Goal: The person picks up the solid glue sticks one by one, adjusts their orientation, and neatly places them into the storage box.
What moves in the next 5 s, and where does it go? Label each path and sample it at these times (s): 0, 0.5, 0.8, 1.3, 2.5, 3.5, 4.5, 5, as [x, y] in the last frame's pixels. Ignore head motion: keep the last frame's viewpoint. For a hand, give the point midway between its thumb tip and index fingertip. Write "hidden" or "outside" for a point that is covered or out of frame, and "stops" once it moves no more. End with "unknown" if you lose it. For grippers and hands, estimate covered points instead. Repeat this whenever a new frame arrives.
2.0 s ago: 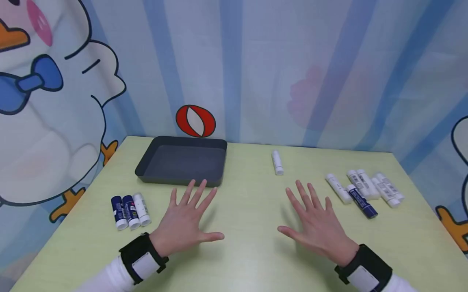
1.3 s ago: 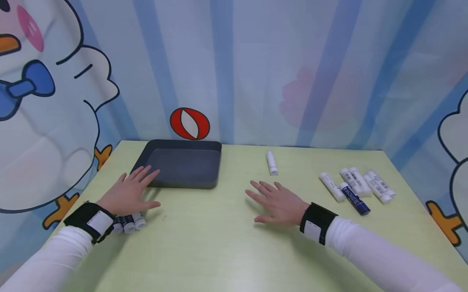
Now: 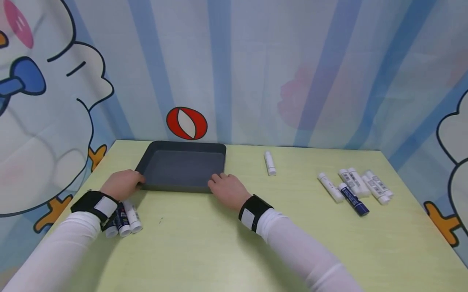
dark gray tray: [182, 166] [194, 169] [200, 175] [220, 189] [262, 218] stops
left hand: [148, 185] [160, 189] [166, 197] [183, 213] [218, 246] [222, 226] [212, 207] [212, 207]
right hand: [216, 184] [229, 187] [238, 194] [262, 210] [305, 248] [307, 250] [306, 250] [301, 246]

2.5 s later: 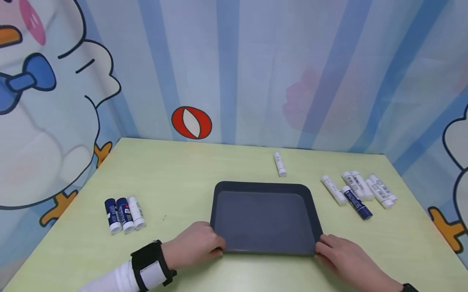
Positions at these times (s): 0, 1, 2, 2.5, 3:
left hand: [221, 245] [226, 225] [215, 207] stops
right hand: [308, 249] [310, 251] [309, 252] [304, 247] [312, 167]

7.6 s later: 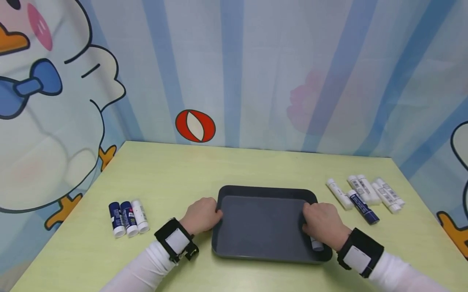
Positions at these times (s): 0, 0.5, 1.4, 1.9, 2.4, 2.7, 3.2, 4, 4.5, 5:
white glue stick: [339, 194] [339, 194] [339, 194] [339, 194] [339, 193] [337, 193] [339, 185] [302, 187] [279, 202] [274, 208]
left hand: [218, 210] [218, 210] [218, 210] [218, 210] [217, 210] [217, 210] [218, 210] [225, 188] [256, 191] [257, 199]
right hand: [302, 214] [300, 211] [313, 182] [329, 175] [326, 186] [325, 186] [323, 175] [303, 181] [284, 194] [278, 201]

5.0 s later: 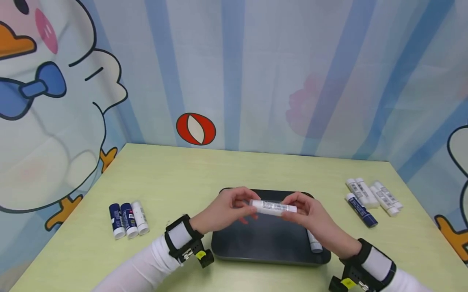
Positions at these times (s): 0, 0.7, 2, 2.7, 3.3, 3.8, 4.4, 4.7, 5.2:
white glue stick: [273, 208] [271, 222] [298, 215] [302, 228] stops
left hand: [256, 201] [257, 208] [218, 207] stops
right hand: [277, 203] [267, 219] [290, 212] [295, 224] [295, 227] [296, 227] [300, 222] [313, 209] [360, 205]

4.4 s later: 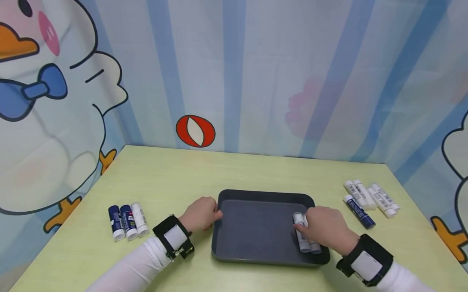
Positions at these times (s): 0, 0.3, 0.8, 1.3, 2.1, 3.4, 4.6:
dark blue glue stick: [360, 212] [360, 212] [360, 212] [359, 212] [335, 200] [270, 211] [271, 203]
left hand: [217, 212] [217, 212] [217, 212] [217, 212] [219, 210] [256, 213] [250, 211]
right hand: [300, 223] [312, 210] [358, 206] [354, 217] [330, 207] [275, 204] [278, 187]

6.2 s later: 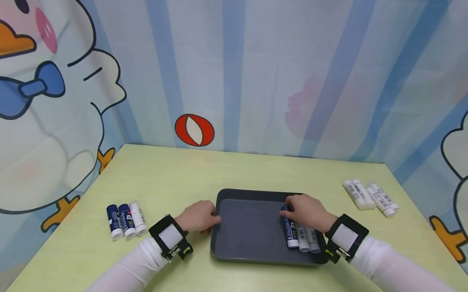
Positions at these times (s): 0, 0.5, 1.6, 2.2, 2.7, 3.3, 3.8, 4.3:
white glue stick: [355, 195] [355, 195] [355, 195] [354, 194] [354, 194] [350, 194] [339, 195] [327, 183]
right hand: [279, 206] [279, 210] [289, 190] [334, 176] [345, 188] [342, 193] [333, 197] [320, 184]

